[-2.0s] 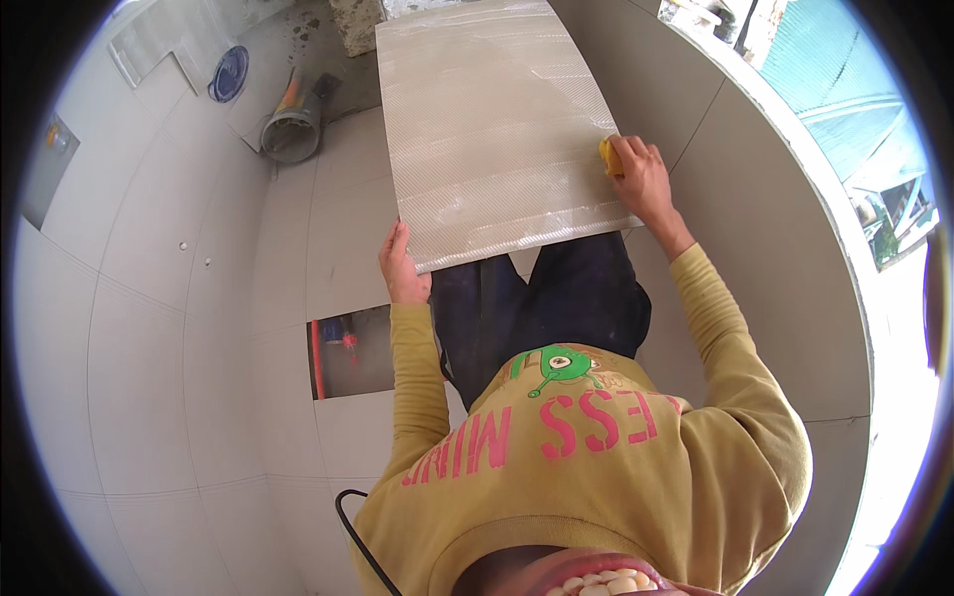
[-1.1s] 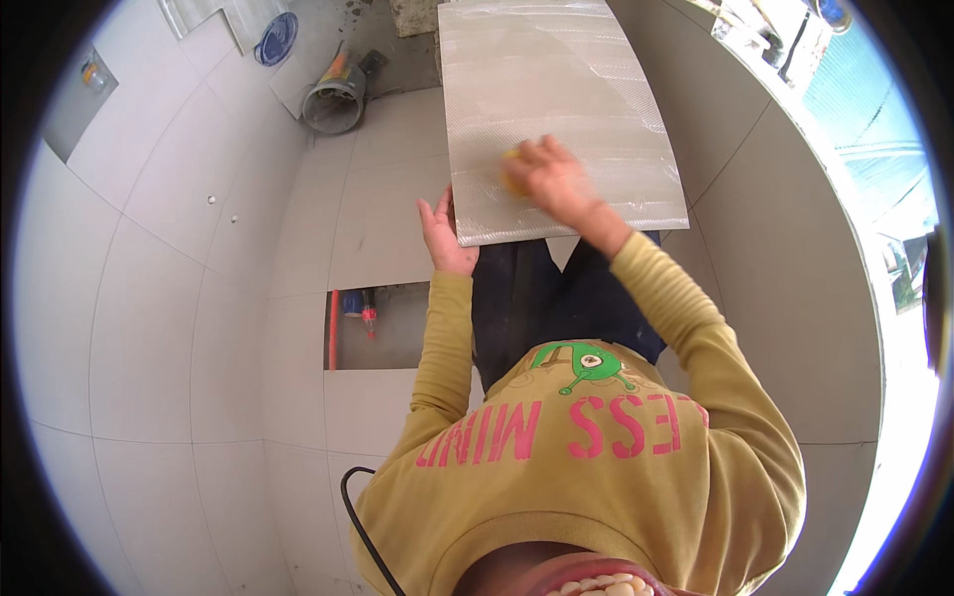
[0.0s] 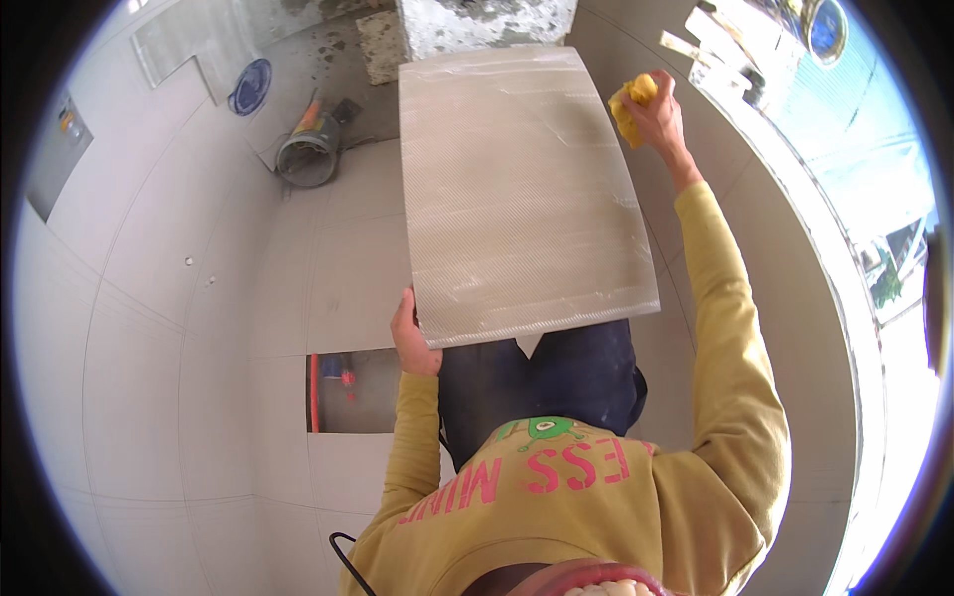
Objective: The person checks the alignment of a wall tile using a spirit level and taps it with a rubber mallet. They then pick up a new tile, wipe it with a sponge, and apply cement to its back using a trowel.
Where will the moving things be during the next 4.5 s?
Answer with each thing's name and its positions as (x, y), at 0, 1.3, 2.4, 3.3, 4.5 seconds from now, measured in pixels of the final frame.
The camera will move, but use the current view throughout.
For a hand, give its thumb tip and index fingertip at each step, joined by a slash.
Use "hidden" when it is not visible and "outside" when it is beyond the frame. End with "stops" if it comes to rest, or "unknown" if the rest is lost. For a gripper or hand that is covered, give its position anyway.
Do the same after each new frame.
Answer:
large beige tile: (519, 194) (509, 183) (517, 180) (504, 173) (514, 146)
yellow sponge: (632, 109) (544, 45) (867, 84) (838, 52) (838, 52)
left hand: (405, 294)/(424, 279) (420, 303)/(420, 288) (407, 291)/(407, 277) (396, 212)/(398, 230) (407, 181)/(396, 196)
right hand: (622, 97)/(644, 77) (547, 56)/(555, 34) (853, 66)/(873, 100) (603, 140)/(604, 152) (615, 122)/(614, 125)

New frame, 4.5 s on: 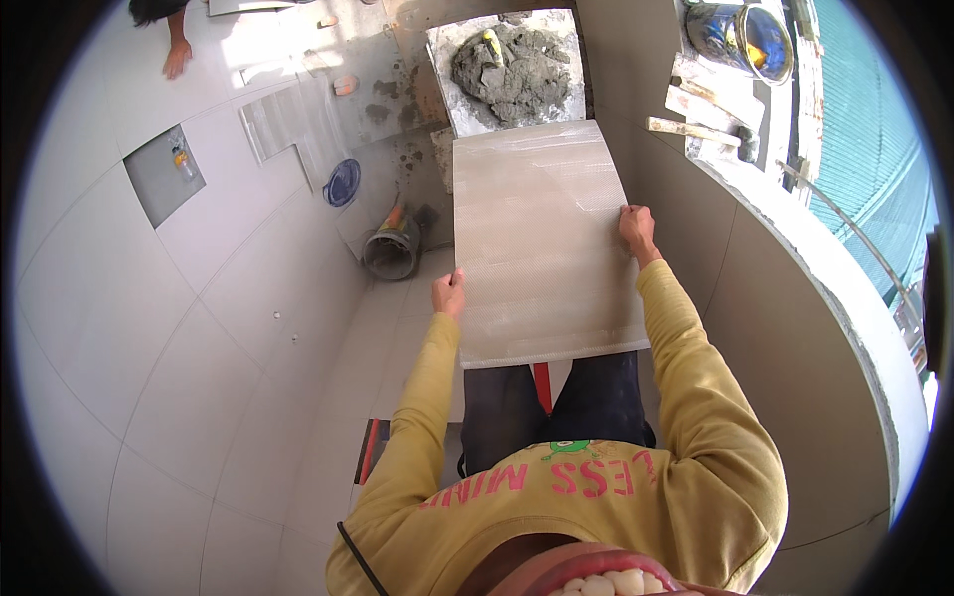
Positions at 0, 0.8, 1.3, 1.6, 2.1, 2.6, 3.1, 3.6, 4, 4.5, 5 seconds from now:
trowel with yellow handle: (493, 48) (493, 48) (493, 48) (493, 48) (545, 84) (512, 67) (513, 88) (531, 98) stops

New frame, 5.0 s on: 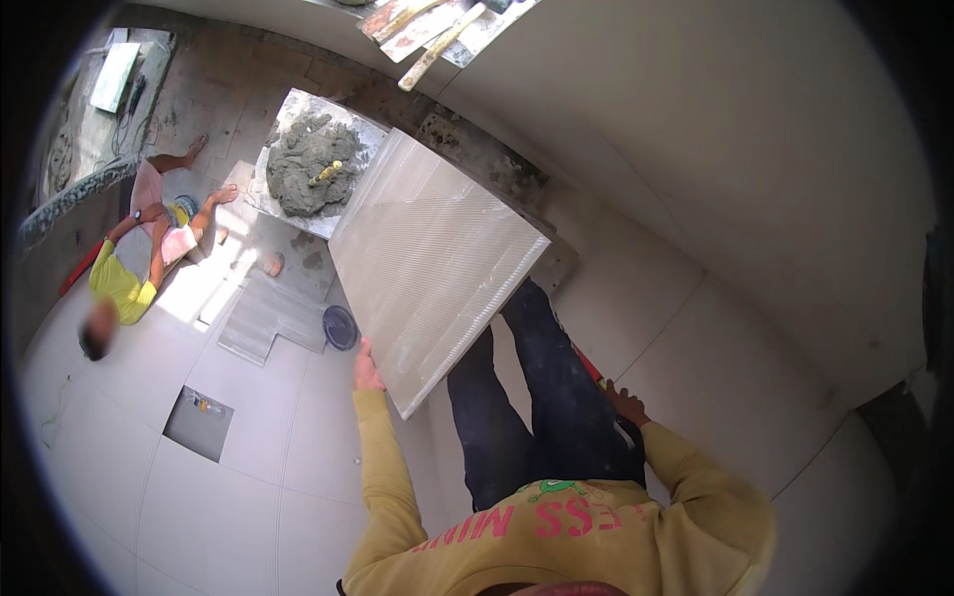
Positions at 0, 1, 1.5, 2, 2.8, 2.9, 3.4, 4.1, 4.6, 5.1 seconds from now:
large beige tile: (425, 261) (421, 253) (436, 253) (441, 259) (452, 255) (452, 259) (456, 255) (452, 254) stops
red spirit level: (593, 372) (564, 223) (509, 162) (508, 143) (489, 117) (480, 119) (488, 111) (482, 113) (476, 107) (460, 106)
left hand: (362, 336)/(381, 330) (355, 347)/(371, 340) (365, 348)/(378, 337) (377, 366)/(384, 352) (382, 347)/(384, 333) stops
right hand: (603, 404)/(610, 383) (558, 226)/(558, 216) (522, 174)/(519, 169) (481, 147)/(495, 138) (451, 133)/(466, 115) (452, 133)/(464, 115) (462, 130)/(467, 113) (463, 130)/(470, 118) (460, 122)/(463, 115) (450, 118)/(451, 115)

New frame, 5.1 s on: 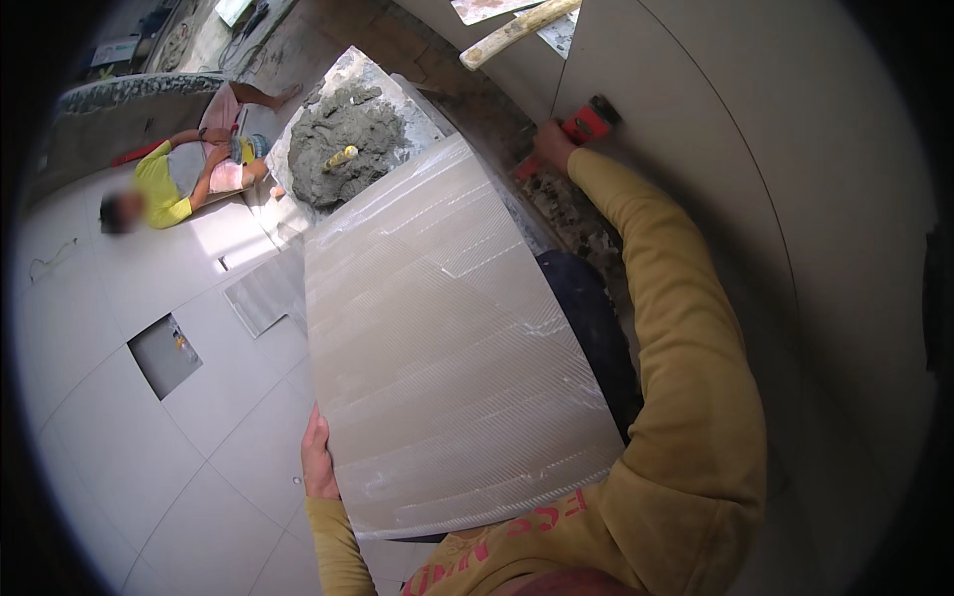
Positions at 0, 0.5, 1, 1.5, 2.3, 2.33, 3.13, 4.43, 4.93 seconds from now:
large beige tile: (444, 340) (446, 337) (443, 328) (455, 337) (449, 337) (449, 338) (461, 336) (485, 286) (484, 276)
left hand: (323, 417)/(328, 396) (325, 415)/(331, 395) (337, 418)/(352, 402) (361, 418)/(376, 401) (377, 405)/(390, 391) (375, 405)/(389, 390) (374, 405)/(393, 398) (466, 376)/(472, 387) (468, 368)/(468, 384)
right hand: (547, 152)/(550, 149) (549, 145)/(552, 140) (500, 188)/(504, 186) (504, 218)/(496, 214) (513, 243)/(527, 229) (513, 242)/(526, 228) (534, 256)/(545, 245) (571, 250)/(593, 254) (568, 248)/(591, 257)

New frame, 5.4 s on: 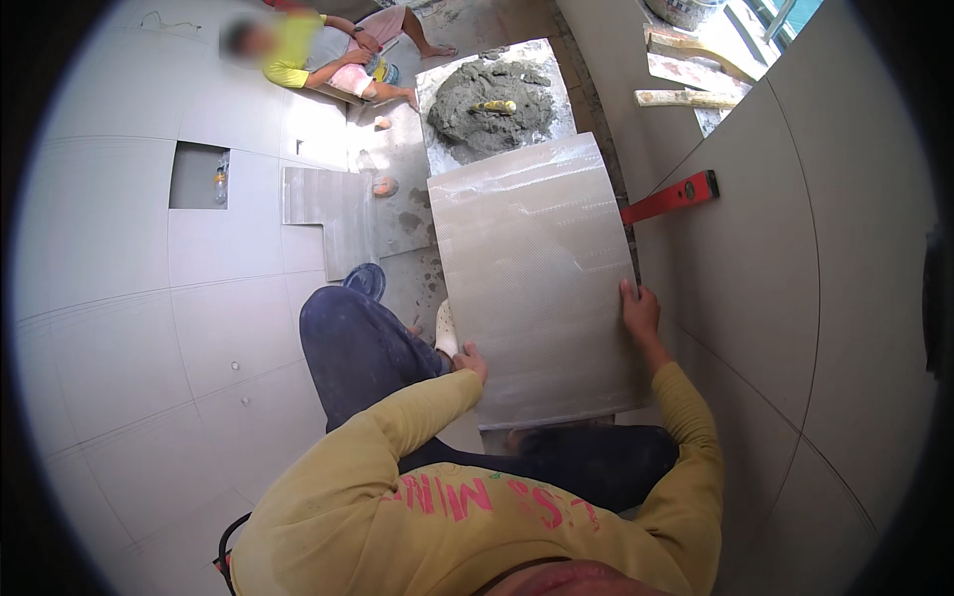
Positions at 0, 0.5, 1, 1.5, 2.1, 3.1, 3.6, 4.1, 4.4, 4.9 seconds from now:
trowel with yellow handle: (493, 107) (493, 107) (493, 107) (493, 107) (493, 107) (493, 107) (493, 107) (493, 107) (485, 108) (472, 113)
left hand: (463, 342)/(456, 360) (460, 334)/(447, 351) (464, 331)/(453, 348) (481, 335)/(468, 350) (495, 327)/(475, 343) (376, 288)/(398, 113) unknown
right hand: (622, 282)/(636, 290) (623, 278)/(634, 283) (615, 279)/(627, 284) (623, 274)/(638, 282) (627, 278)/(639, 284) (641, 285)/(656, 281) (627, 279)/(639, 269) (581, 189)/(590, 174) (490, 111)/(508, 104) (472, 111)/(494, 132)

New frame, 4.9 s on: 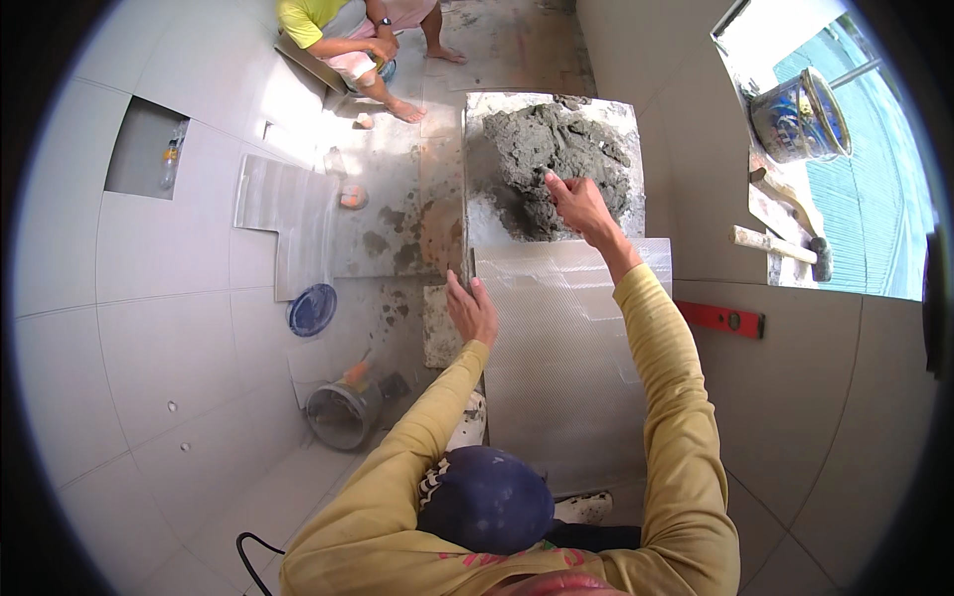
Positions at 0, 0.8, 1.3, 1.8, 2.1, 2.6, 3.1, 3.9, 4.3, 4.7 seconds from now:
trowel with yellow handle: (549, 179) (628, 420) (623, 398) (628, 403) (594, 434) (619, 358) (608, 363) (621, 368) (623, 388) (639, 205)
right hand: (551, 177)/(566, 209) (643, 447)/(652, 432) (637, 424)/(650, 414) (642, 420)/(632, 439) (613, 447)/(622, 449) (629, 384)/(640, 382) (622, 386)/(616, 409) (634, 394)/(645, 394) (638, 422)/(647, 417) (651, 238)/(653, 231)

